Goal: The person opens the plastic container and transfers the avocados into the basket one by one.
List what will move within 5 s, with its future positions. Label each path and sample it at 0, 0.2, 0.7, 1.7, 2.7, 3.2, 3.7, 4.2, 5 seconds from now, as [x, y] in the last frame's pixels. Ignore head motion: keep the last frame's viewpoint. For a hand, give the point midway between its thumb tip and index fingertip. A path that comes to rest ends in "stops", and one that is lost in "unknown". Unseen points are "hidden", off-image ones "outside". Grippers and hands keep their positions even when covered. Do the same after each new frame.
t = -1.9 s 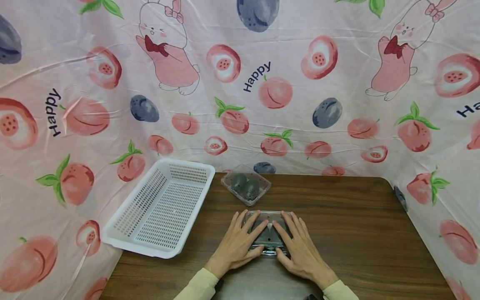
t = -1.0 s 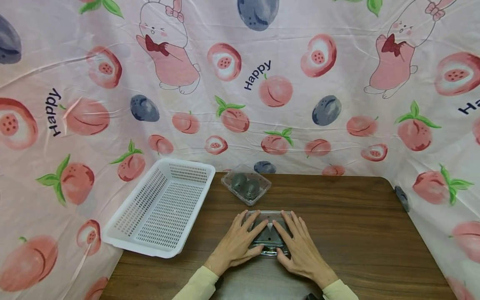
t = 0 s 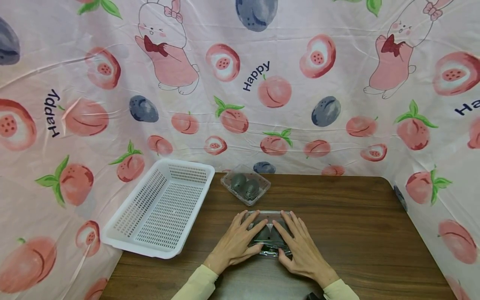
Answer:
left hand: [257, 230] [257, 230] [257, 229] [256, 225] [253, 225] [251, 222] [248, 218] [247, 212] [247, 201]
right hand: [268, 234] [268, 234] [268, 234] [270, 233] [272, 228] [279, 225] [286, 223] [293, 225] [282, 231]

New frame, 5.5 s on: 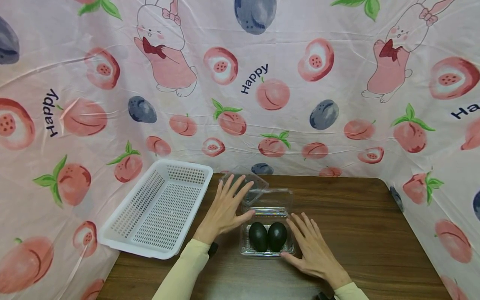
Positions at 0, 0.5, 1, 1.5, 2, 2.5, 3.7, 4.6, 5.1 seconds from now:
left hand: [245, 196] [245, 191] [244, 186] [245, 183] [244, 183] [243, 184] [248, 213] [257, 233] [259, 238]

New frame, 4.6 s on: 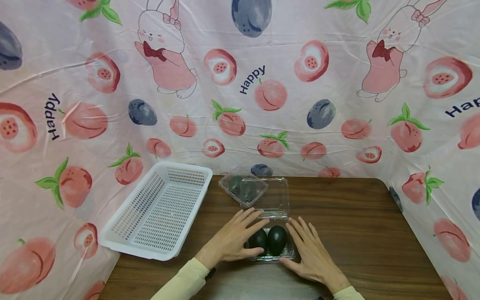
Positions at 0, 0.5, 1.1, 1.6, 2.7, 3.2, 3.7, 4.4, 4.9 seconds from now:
dark green avocado: [258, 241] [258, 241] [258, 241] [258, 241] [258, 241] [258, 240] [257, 239] [257, 233] [258, 222]
left hand: [257, 233] [258, 238] [258, 237] [259, 238] [257, 240] [256, 241] [255, 241] [255, 234] [256, 224]

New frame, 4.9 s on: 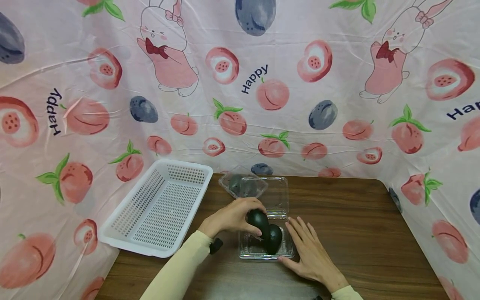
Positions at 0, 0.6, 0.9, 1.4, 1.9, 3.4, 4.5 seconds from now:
dark green avocado: [258, 222] [254, 208] [245, 200] [229, 187] [212, 182] [187, 180] [189, 187]
left hand: [256, 223] [251, 208] [242, 199] [225, 188] [207, 181] [182, 177] [186, 184]

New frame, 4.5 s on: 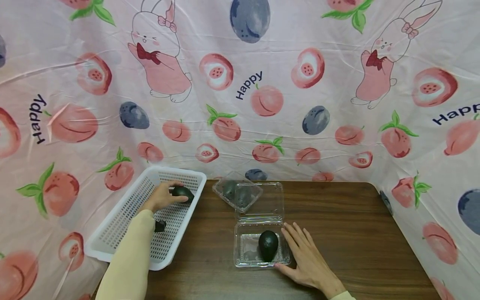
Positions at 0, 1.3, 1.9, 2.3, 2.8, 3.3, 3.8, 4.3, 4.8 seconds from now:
left hand: [178, 191] [182, 189] [179, 186] [176, 185] [175, 182] [183, 180] [198, 183] [216, 192] [230, 203]

